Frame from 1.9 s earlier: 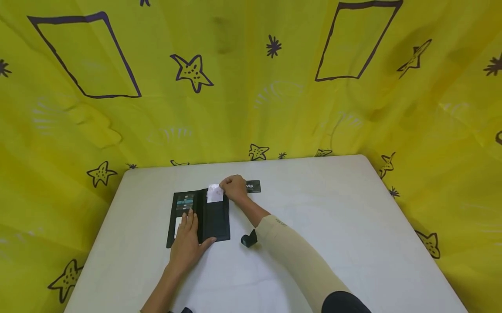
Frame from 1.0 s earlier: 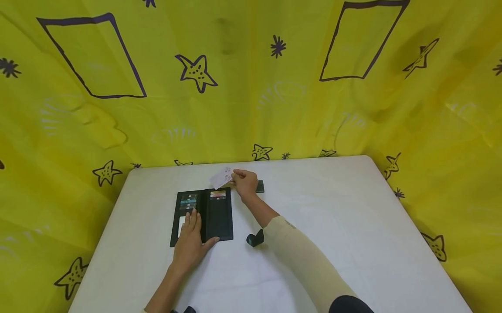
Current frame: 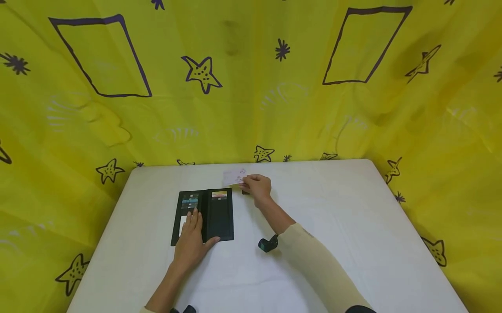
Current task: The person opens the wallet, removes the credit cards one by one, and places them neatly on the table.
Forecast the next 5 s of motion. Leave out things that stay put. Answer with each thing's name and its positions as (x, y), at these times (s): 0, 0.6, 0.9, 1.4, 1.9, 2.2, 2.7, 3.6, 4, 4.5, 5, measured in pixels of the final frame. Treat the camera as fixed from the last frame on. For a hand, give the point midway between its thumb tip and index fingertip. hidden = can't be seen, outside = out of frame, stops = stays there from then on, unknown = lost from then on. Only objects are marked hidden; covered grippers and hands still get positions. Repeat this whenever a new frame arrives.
pale lilac card: (235, 177) (242, 180) (250, 179) (259, 180) (268, 180) (275, 180) (279, 184) stops
right hand: (247, 178) (256, 182) (263, 183) (272, 184) (282, 184) (288, 184) (291, 187) stops

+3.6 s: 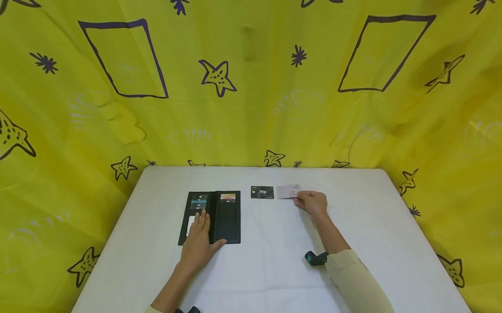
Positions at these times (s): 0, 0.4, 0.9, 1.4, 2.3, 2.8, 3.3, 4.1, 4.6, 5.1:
right hand: (303, 194) (303, 194) (303, 193) (300, 193) (266, 199) (246, 200) (239, 203) stops

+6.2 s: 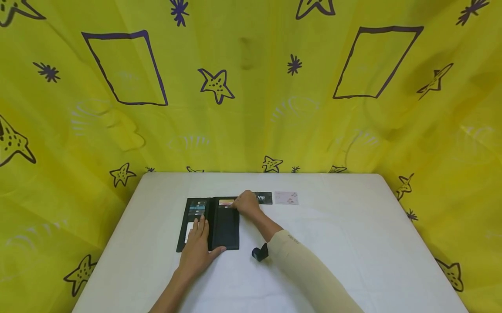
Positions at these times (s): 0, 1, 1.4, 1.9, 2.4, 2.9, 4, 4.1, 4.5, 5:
black VIP card: (226, 206) (226, 204) (226, 203) (226, 202) (226, 201) (227, 197) (233, 188) (234, 187) (238, 185) (245, 186)
right hand: (239, 207) (237, 202) (235, 204) (234, 201) (234, 195) (236, 190) (245, 178) (247, 178) (252, 181) (259, 183)

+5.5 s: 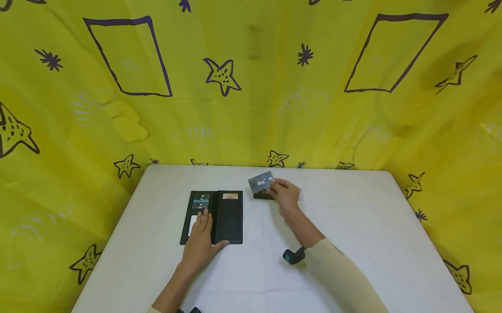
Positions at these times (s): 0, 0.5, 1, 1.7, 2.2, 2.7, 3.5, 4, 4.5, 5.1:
black VIP card: (261, 182) (276, 183) (291, 182) (308, 185) (317, 189) (320, 192) (318, 194) stops
right hand: (275, 182) (290, 185) (305, 185) (322, 189) (330, 194) (334, 195) (335, 196) (334, 197) (334, 196) (307, 191)

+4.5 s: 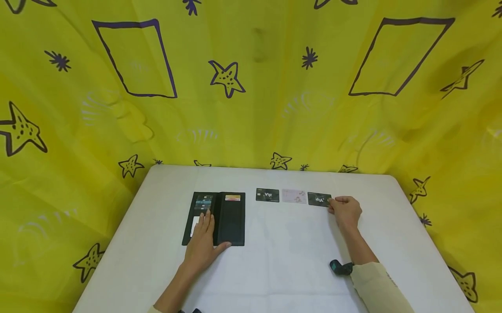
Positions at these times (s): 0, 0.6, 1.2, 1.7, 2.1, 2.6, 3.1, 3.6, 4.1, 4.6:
right hand: (337, 200) (310, 194) (275, 193) (259, 196) (251, 196) (243, 200) stops

